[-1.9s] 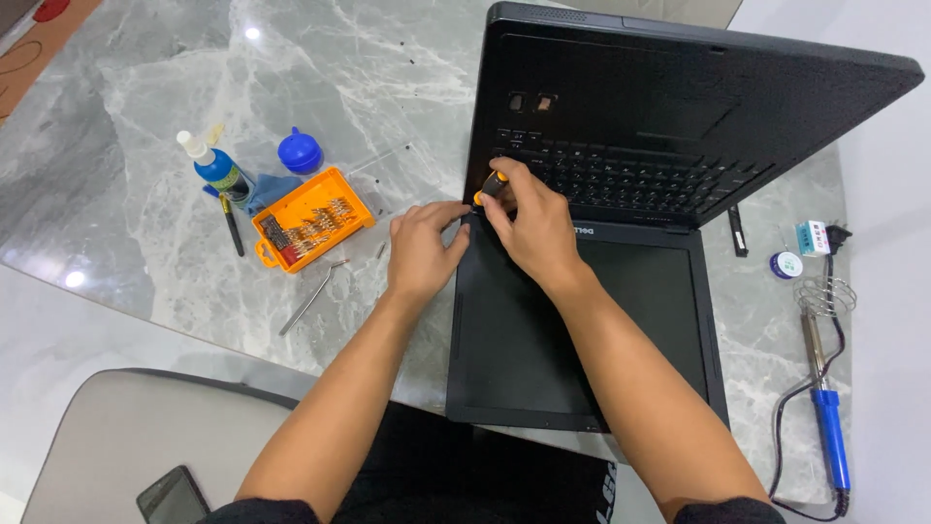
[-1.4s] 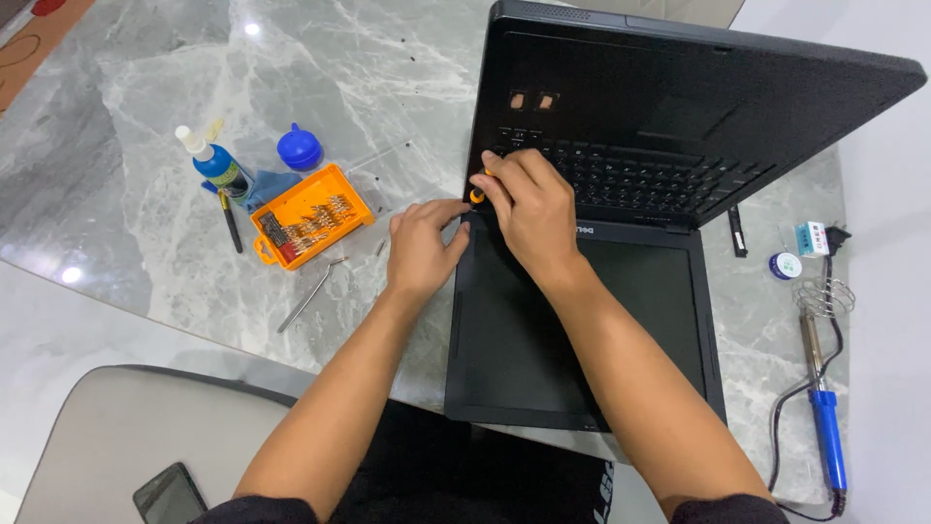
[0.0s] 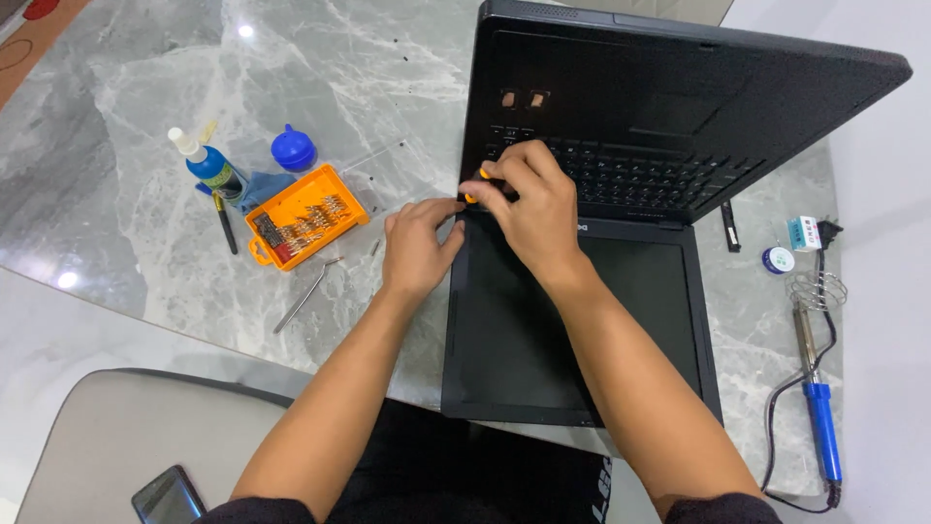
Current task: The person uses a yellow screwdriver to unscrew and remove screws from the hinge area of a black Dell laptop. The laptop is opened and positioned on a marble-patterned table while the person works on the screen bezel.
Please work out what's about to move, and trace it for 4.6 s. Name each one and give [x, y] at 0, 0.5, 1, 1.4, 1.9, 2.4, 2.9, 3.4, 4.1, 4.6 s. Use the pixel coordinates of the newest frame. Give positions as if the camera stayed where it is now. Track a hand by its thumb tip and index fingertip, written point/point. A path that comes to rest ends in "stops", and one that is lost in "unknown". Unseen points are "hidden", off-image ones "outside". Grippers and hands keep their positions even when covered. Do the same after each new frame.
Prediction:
yellow and black screwdriver: [479, 183] [474, 183] [467, 184] [474, 182] [470, 186] [505, 197] [493, 235] [492, 234] [491, 223] [502, 221]
right hand: [468, 177]/[486, 168] [475, 172]/[470, 160] [466, 179]/[464, 168] [466, 180]/[472, 164] [475, 181]/[463, 164] [518, 197]/[520, 177] [488, 243]/[499, 228] [489, 240]/[492, 227] [493, 229]/[486, 217] [495, 228]/[501, 209]

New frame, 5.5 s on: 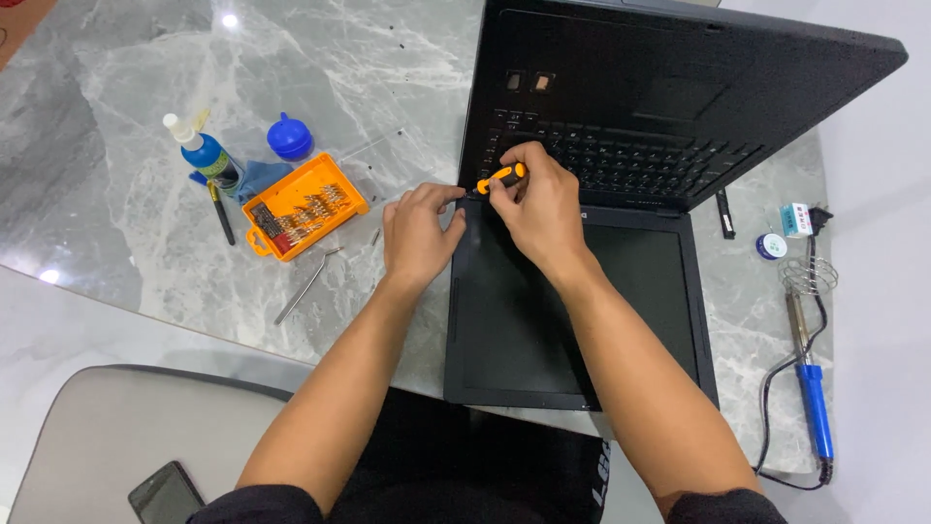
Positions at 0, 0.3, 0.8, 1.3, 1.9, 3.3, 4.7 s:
yellow and black screwdriver: [499, 179] [498, 176] [479, 171] [479, 168] [494, 168] [499, 189] [514, 206]
left hand: [459, 213]/[462, 194] [461, 213]/[464, 194] [460, 212]/[463, 193] [460, 211]/[463, 193] [461, 211]/[464, 193] [459, 213]/[464, 194] [469, 141]/[473, 166]
right hand: [497, 185]/[505, 162] [493, 182]/[504, 160] [465, 163]/[481, 143] [465, 165]/[488, 155] [493, 152]/[516, 148] [476, 192]/[482, 180] [488, 204]/[510, 195]

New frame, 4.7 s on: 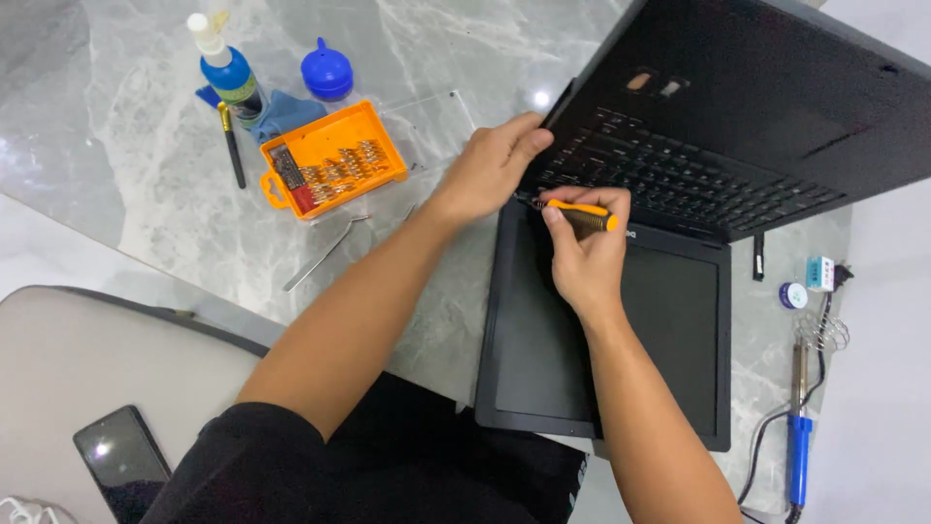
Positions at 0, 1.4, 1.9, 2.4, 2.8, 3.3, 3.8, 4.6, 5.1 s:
yellow and black screwdriver: [579, 214] [555, 172] [534, 165] [533, 158] [535, 160] [527, 159] [544, 157] [593, 173] [637, 199]
left hand: [548, 130]/[537, 156] [502, 186]/[529, 136] [509, 186]/[533, 142] [510, 188]/[531, 142] [510, 188]/[531, 141] [511, 187]/[532, 145] [509, 187]/[530, 144] [507, 200]/[508, 175] [442, 118]/[455, 123]
right hand: [549, 205]/[579, 202] [541, 171]/[571, 144] [526, 169]/[559, 138] [546, 145]/[562, 130] [544, 152]/[560, 134] [528, 163]/[548, 134] [549, 154]/[575, 127] [627, 168]/[650, 158] [676, 202]/[697, 190]

